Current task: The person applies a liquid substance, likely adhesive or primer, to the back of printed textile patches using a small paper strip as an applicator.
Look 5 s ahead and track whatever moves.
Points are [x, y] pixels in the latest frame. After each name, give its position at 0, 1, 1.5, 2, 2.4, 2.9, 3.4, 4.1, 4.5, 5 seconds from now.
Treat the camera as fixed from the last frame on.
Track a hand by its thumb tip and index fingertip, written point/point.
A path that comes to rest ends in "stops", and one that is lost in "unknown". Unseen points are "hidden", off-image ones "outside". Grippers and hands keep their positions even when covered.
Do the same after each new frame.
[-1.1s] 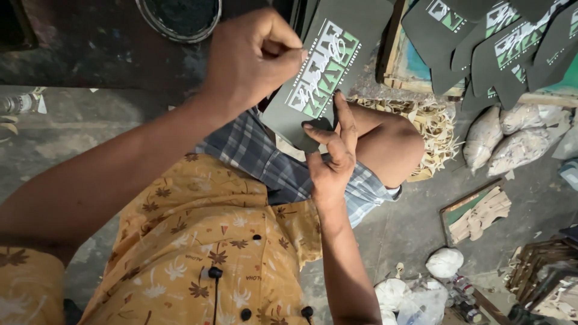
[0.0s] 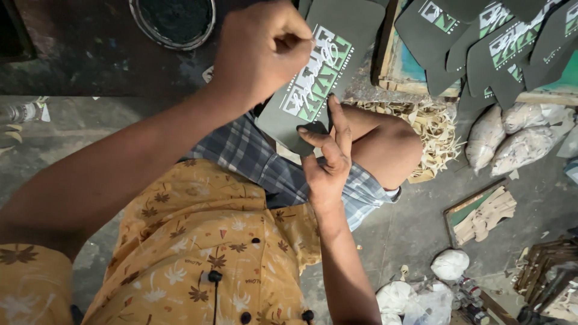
small thin applicator stick: [313, 41] [337, 42] [287, 96] [285, 95] [288, 99] [287, 95] [287, 98] [285, 86] stops
left hand: [314, 40]/[302, 42] [329, 38]/[326, 36] [283, 98]/[276, 96] [285, 93]/[272, 97] [285, 96]/[271, 102] [286, 96]/[274, 98] [285, 95]/[272, 99] [284, 86]/[273, 89] stops

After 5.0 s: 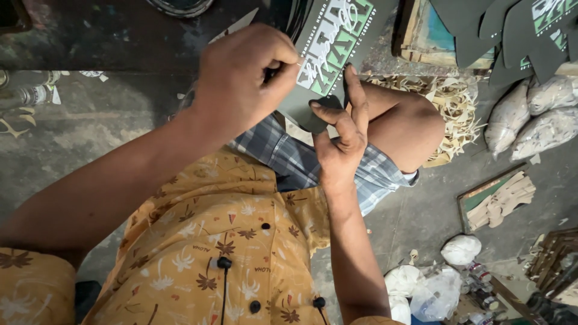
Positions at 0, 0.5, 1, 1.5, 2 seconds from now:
small thin applicator stick: [301, 61] [283, 54] [264, 47] [244, 40] [300, 52]
left hand: [299, 61]/[287, 62] [164, 7]/[160, 4] outside [243, 40]/[236, 35] [297, 52]/[287, 52]

